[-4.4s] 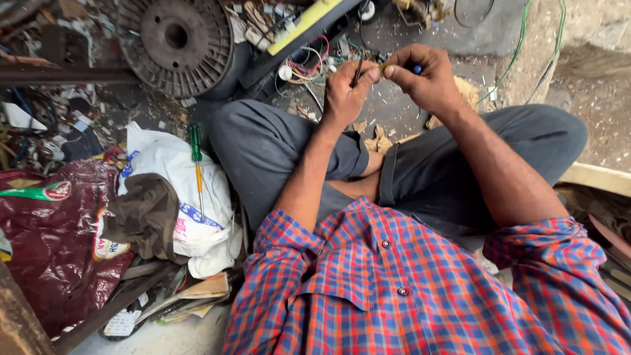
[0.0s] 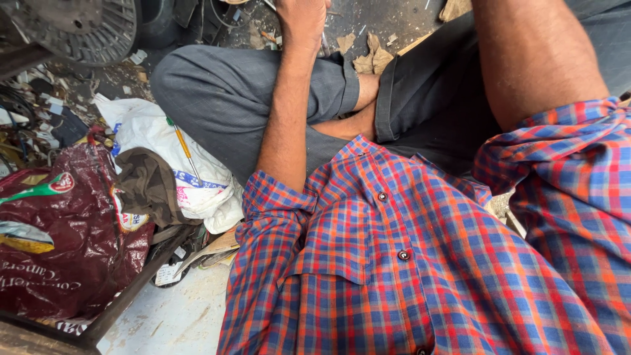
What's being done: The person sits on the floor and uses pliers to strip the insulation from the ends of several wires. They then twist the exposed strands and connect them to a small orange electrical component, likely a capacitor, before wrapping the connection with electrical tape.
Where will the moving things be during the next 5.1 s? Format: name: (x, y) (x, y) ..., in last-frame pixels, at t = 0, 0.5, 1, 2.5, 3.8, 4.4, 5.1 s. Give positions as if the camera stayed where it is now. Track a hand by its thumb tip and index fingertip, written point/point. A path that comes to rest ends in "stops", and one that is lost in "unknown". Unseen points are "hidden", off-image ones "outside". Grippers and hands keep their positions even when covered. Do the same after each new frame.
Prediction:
metal scissors: (324, 39) (328, 40) hidden outside outside outside outside

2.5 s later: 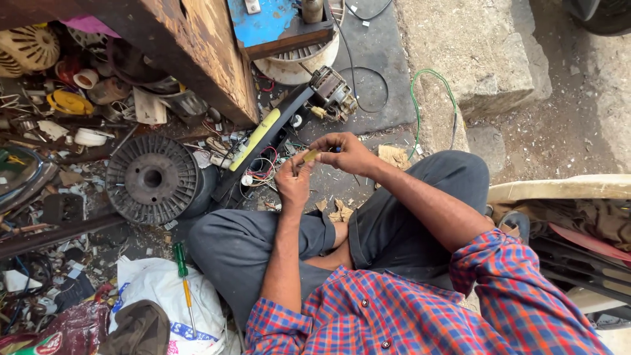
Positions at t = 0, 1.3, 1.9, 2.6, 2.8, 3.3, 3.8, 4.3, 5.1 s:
left hand: (314, 161)/(306, 151) (310, 160)/(311, 159) (313, 160)/(310, 156) (315, 160)/(313, 158) stops
right hand: (319, 158)/(315, 149) (317, 160)/(318, 156) (317, 156)/(317, 154) (318, 156)/(317, 154) (319, 158)/(318, 155) stops

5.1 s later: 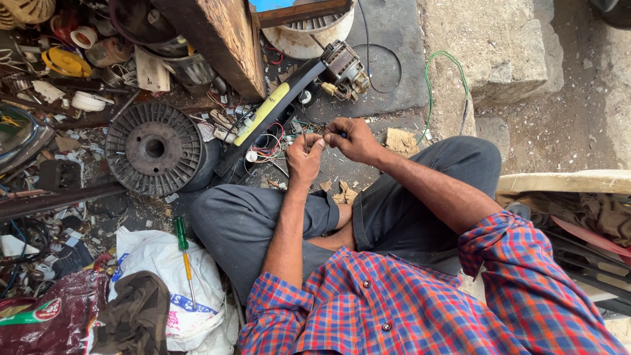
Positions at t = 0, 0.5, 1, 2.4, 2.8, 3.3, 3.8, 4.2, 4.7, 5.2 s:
metal scissors: (306, 145) (308, 147) (300, 145) (300, 146) (301, 146) (304, 144) (305, 144) (319, 150) (310, 147) (307, 149)
blue-handled screwdriver: (344, 134) (347, 130) (347, 131) (344, 134) (346, 131) (344, 133) (346, 134) (355, 151) (347, 132) (342, 134)

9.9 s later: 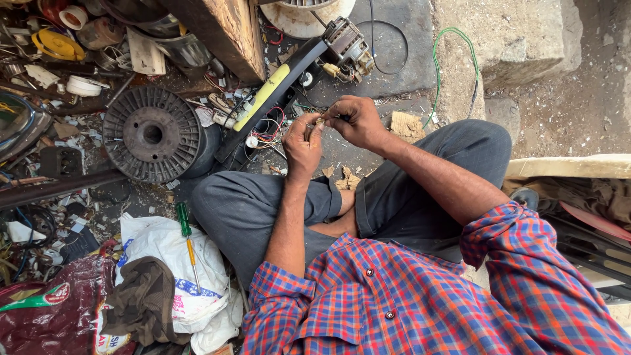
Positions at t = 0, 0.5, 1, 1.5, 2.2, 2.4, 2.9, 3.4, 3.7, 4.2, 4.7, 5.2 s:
metal scissors: (308, 133) (303, 133) (302, 134) (321, 158) (318, 153) (318, 153) (314, 156) (307, 134) (306, 134) (305, 131) stops
blue-handled screwdriver: (346, 118) (347, 117) (347, 118) (356, 137) (350, 115) (349, 114) (348, 118) (345, 119) (346, 119) (346, 115) stops

